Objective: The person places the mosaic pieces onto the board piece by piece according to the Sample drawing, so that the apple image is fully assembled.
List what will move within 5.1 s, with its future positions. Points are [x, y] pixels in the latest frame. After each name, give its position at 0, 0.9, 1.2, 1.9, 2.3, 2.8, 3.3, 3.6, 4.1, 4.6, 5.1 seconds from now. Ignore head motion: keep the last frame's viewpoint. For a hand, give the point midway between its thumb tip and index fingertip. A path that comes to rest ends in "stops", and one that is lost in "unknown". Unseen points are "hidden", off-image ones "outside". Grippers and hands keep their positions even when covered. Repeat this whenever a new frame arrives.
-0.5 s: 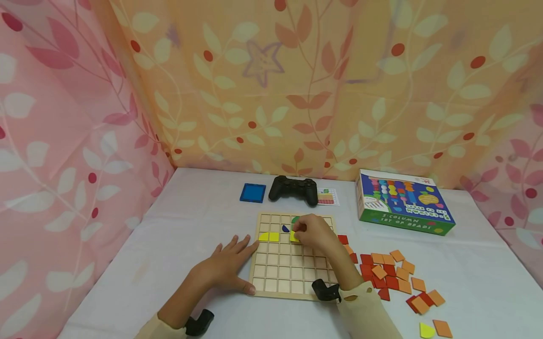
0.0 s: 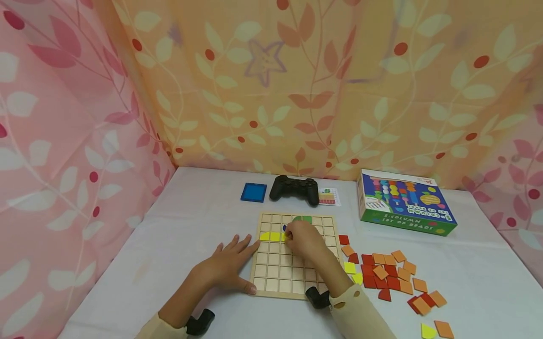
yellow square tile: [350, 268] [350, 268] [350, 268] [350, 267] [350, 266] [350, 267] [350, 267] [349, 261] [330, 250] [313, 242] [308, 237]
right hand: [285, 241] [333, 268] [351, 277] [357, 276] [350, 271] [349, 272] [349, 267] [347, 262] [329, 249] [311, 242] [306, 237]

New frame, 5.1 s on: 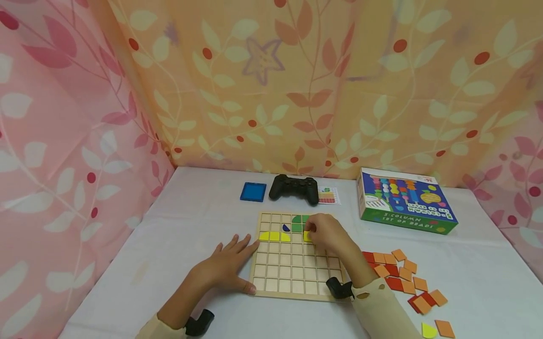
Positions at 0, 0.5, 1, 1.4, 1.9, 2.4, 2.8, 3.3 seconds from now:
yellow square tile: [362, 277] [362, 277] [362, 277] [360, 277] [358, 264] [351, 261] [346, 257] [325, 242]
right hand: [306, 237] [309, 248] [349, 269] [359, 283] [352, 271] [347, 265] [342, 258] [324, 241]

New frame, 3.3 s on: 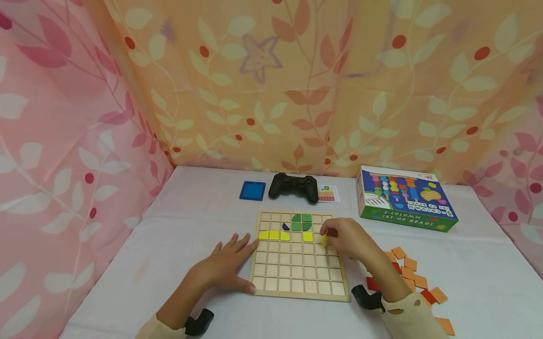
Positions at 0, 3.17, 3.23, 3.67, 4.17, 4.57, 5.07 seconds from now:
yellow square tile: [324, 241] [296, 236] stops
yellow quarter-circle tile: [429, 329] [429, 329] [429, 329] [418, 324] [383, 301] [358, 284] [352, 280]

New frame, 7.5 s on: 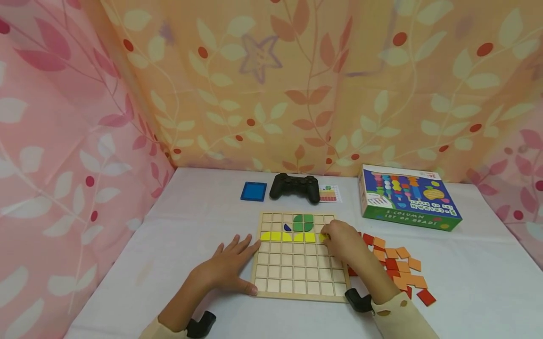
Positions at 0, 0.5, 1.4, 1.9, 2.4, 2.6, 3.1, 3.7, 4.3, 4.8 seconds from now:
orange square tile: [379, 242] [379, 242] [378, 243] [377, 242] [363, 237] [349, 237] [314, 236] [275, 242] [261, 256] [258, 255]
right hand: [321, 241] [321, 245] [377, 245] [376, 246] [361, 238] [349, 237] [314, 235] [274, 241] [261, 255] [258, 258]

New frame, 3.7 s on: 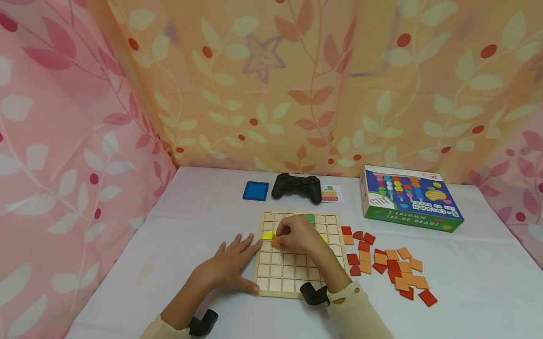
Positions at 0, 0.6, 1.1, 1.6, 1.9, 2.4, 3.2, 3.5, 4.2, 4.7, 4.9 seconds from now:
orange square tile: [277, 241] [263, 255] [260, 254] [264, 246] stops
orange square tile: [348, 239] [348, 239] [348, 239] [348, 239] [348, 239] [348, 239] [348, 239] [349, 239] [349, 237] [341, 235] [326, 236]
right hand: [276, 240] [263, 254] [260, 257] [264, 248] [265, 247] [271, 249] [350, 243] [353, 243] [352, 244] [343, 242] [327, 242]

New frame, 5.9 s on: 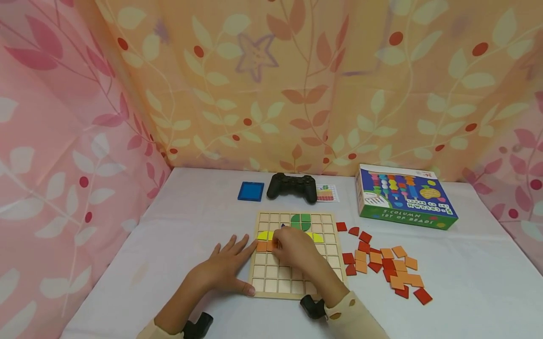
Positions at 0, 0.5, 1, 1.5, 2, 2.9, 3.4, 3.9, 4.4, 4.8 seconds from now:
orange square tile: [361, 266] [361, 266] [361, 266] hidden hidden [362, 267] [351, 261] [329, 255] [307, 250] [294, 248]
right hand: [272, 250] [267, 248] [275, 249] [301, 248] [348, 260] [360, 273] [351, 266] [327, 259] [306, 255] [294, 251]

